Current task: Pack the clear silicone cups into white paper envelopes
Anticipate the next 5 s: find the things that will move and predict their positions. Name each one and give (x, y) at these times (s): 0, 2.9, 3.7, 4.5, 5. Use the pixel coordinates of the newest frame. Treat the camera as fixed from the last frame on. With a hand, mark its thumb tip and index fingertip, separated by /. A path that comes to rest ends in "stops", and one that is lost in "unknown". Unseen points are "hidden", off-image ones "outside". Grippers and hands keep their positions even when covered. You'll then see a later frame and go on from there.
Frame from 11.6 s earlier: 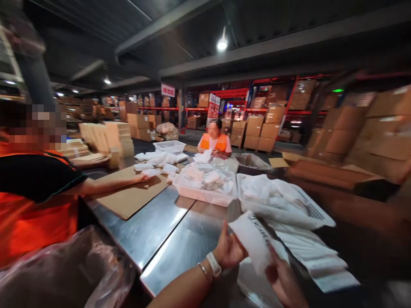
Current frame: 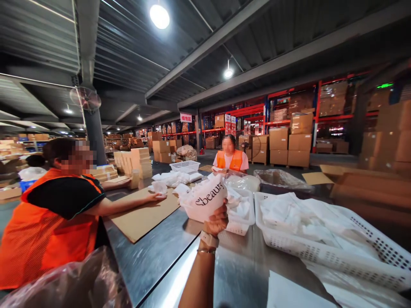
left hand: (221, 201)/(222, 200) outside outside outside outside

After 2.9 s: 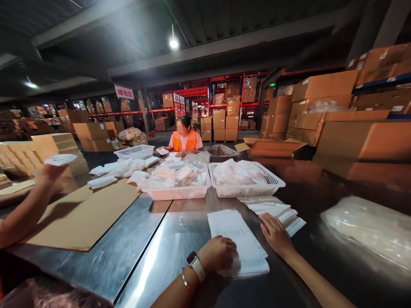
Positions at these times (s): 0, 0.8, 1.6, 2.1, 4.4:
white paper envelope: (236, 240) (232, 237) (232, 237) (232, 237) (233, 232)
clear plastic bag of silicone cups: (371, 233) outside outside hidden (410, 254)
left hand: (233, 262)/(236, 263) (224, 251)/(235, 246) (223, 249)/(234, 245) (224, 250)/(236, 244) (225, 247)/(235, 236)
right hand: (264, 224)/(258, 216) outside outside unknown

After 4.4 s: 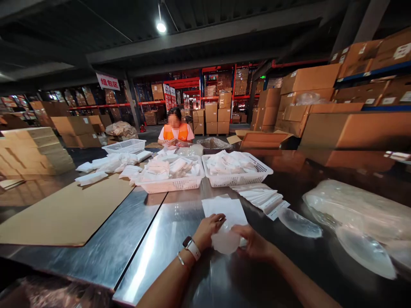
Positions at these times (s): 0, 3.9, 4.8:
white paper envelope: (226, 217) (241, 237) (246, 232)
left hand: (220, 231)/(228, 221) (213, 224)/(221, 214) (230, 228)/(232, 237)
right hand: (239, 246)/(235, 244) (316, 279)/(302, 260) (266, 230)/(263, 240)

